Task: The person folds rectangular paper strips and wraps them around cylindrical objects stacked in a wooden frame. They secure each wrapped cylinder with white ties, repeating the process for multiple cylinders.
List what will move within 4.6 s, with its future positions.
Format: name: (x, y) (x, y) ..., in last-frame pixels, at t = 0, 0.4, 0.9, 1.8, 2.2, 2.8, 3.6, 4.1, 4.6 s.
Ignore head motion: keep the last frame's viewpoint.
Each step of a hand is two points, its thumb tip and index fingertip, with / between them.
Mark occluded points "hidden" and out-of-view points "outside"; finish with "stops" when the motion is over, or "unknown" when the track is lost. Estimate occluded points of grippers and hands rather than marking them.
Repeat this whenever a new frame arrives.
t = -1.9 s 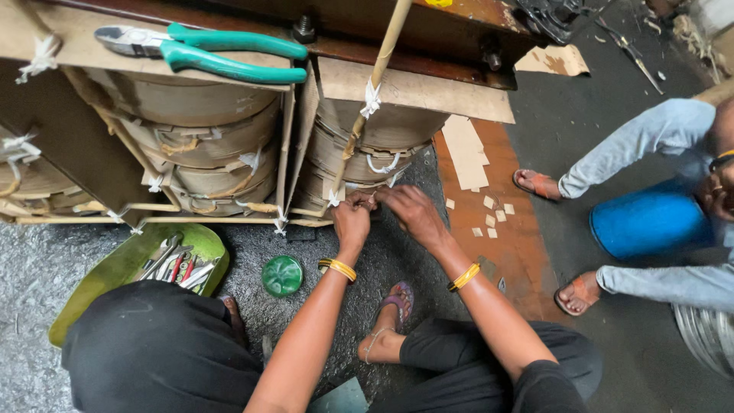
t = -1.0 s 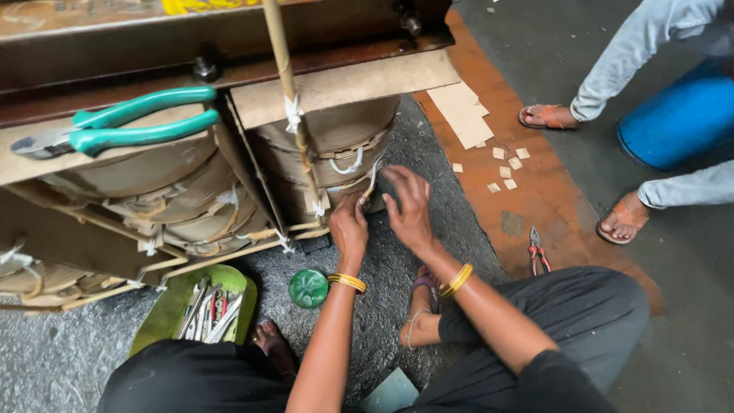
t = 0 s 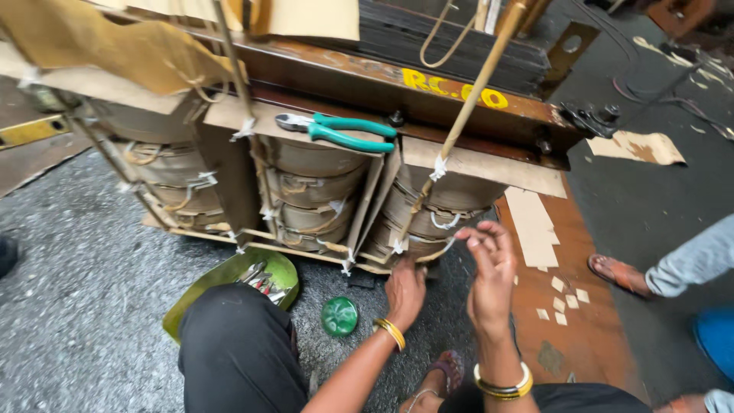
long tan paper strip: (109, 44) (109, 44) (109, 44) (412, 168) (463, 241) (497, 339) (491, 350) (500, 357) (548, 351)
left hand: (424, 267)/(415, 254) (412, 257)/(397, 250) (77, 127)/(76, 107) (382, 140)/(368, 138) (436, 221)/(418, 209) (450, 307)/(434, 305) (445, 324)/(450, 315) (460, 324)/(456, 324) (388, 299)/(374, 282)
right hand: (472, 242)/(479, 226) (356, 125)/(355, 102) (267, 62)/(268, 53) (534, 185)/(539, 169) (572, 236)/(582, 230) (589, 349)/(588, 336) (578, 353)/(572, 349) (577, 361)/(571, 355) (626, 374)/(615, 370)

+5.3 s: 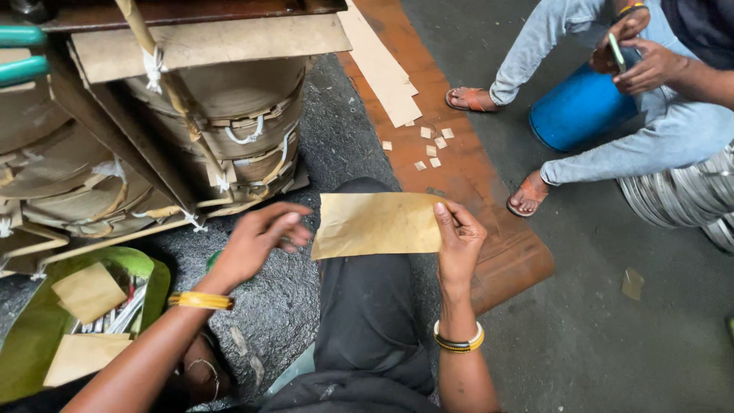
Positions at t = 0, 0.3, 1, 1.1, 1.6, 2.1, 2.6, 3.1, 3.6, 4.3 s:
long tan paper strip: (381, 225) (367, 228) (367, 243) (364, 241) (361, 246) (367, 245) (372, 250) (372, 250) (370, 253) (147, 256)
left hand: (292, 218)/(305, 216) (320, 231)/(324, 212) (301, 240)/(320, 234) (317, 240)/(323, 232) (318, 253)/(320, 219) (319, 250)/(316, 242) (315, 259)/(331, 253) (305, 264)/(331, 258) (325, 263)/(334, 261) (99, 314)/(101, 290)
right hand: (437, 207)/(435, 201) (420, 210)/(419, 203) (431, 229)/(417, 229) (416, 232)/(413, 227) (409, 240)/(408, 219) (414, 236)/(413, 231) (425, 240)/(416, 239) (431, 241)/(417, 241) (407, 233)/(406, 228) (401, 188)/(411, 154)

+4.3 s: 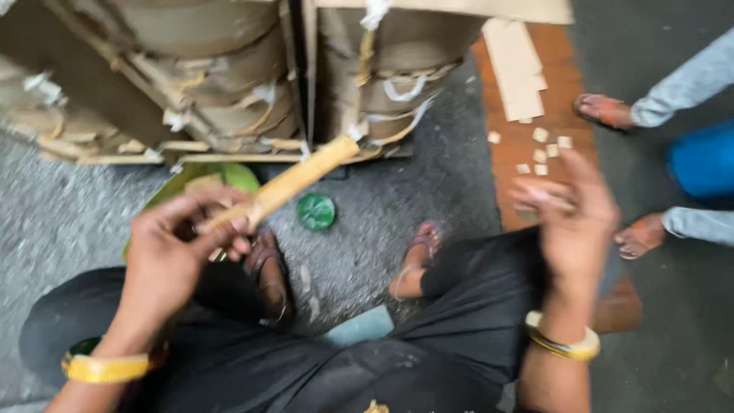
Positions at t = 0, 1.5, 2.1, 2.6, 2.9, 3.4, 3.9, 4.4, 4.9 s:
long tan paper strip: (287, 184) (265, 232) (328, 177) (378, 204) (385, 193) (405, 186) (436, 156) (400, 162) (401, 151)
left hand: (240, 222)/(246, 201) (251, 205)/(264, 200) (327, 144)/(338, 142) (378, 161)/(376, 133) (390, 159)/(387, 128) (408, 151)/(397, 109) (380, 107)/(389, 96) (388, 89)/(392, 69) (393, 87)/(387, 76)
right hand: (536, 190)/(563, 157) (319, 240)/(305, 209) (377, 182)/(366, 161) (415, 184)/(385, 161) (428, 164)/(411, 143) (407, 143)/(399, 144) (432, 118)/(420, 122) (390, 114)/(380, 106) (389, 102)/(376, 90)

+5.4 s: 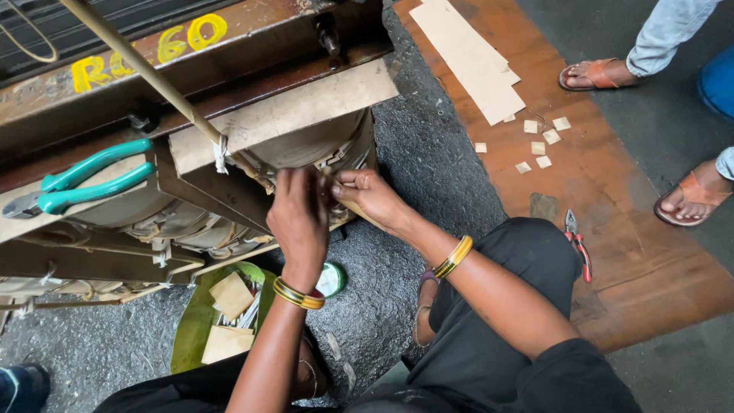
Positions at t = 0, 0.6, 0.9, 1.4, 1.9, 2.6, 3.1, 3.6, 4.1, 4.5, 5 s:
long tan paper strip: (353, 208) (341, 194) (346, 187) (344, 180) (293, 182) (336, 184) (322, 158) (328, 188) (348, 214) (317, 174) (309, 159)
left hand: (320, 180)/(311, 174) (321, 184)/(302, 171) (323, 186)/(314, 185) (324, 198)/(317, 169) (328, 181)/(321, 184) (336, 193)/(328, 182) (345, 197)/(325, 177) (342, 204)/(330, 205) (343, 194)/(349, 200) (329, 197)/(322, 186) (326, 175)/(328, 181)
right hand: (331, 188)/(319, 189) (331, 185)/(324, 188) (339, 197)/(329, 189) (342, 175)/(346, 178) (343, 173)/(334, 182) (340, 187)/(321, 174) (349, 185)/(328, 175) (335, 181)/(332, 176) (347, 187)/(331, 180) (334, 179)/(335, 176) (333, 180)/(331, 169)

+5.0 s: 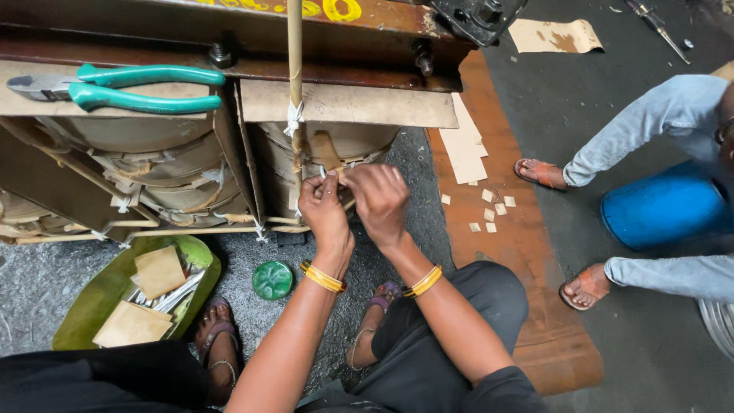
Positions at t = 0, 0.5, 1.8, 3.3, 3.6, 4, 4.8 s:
long tan paper strip: (327, 155) (335, 183) (339, 190) (334, 163) (332, 182) stops
left hand: (332, 175)/(330, 181) (325, 192)/(325, 178) (347, 199)/(342, 187) (329, 174)/(330, 176) (318, 185)/(322, 172) (328, 193)/(326, 174) (321, 185)/(315, 190)
right hand: (348, 181)/(351, 171) (336, 189)/(338, 173) (343, 186)/(340, 175) (342, 183)/(343, 172) (331, 188)/(335, 175) (329, 184)/(330, 184) (338, 193)/(337, 177)

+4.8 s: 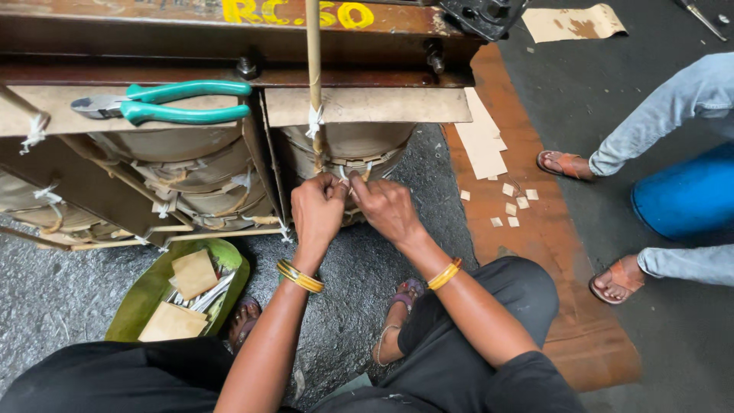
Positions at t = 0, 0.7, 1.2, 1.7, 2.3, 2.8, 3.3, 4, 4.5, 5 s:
long tan paper strip: (346, 184) (347, 179) (364, 169) (365, 176) (370, 172) (363, 173) (361, 173) (364, 177) (363, 184) (360, 184)
left hand: (341, 185)/(336, 190) (347, 177)/(350, 173) (355, 177)/(357, 177) (356, 179)/(355, 179) (360, 176)/(360, 177) (360, 173)/(363, 173) (363, 174)/(362, 167) (366, 180)/(360, 175) (356, 185)/(359, 183) (362, 189)/(363, 189)
right hand: (357, 192)/(356, 176) (356, 186)/(357, 173) (331, 315)/(332, 311) (285, 304)/(279, 271) (378, 233)/(379, 221) (355, 174)/(377, 164) (362, 171)/(365, 166) (382, 197)/(374, 180) (372, 193)/(358, 172) (366, 188)/(359, 174)

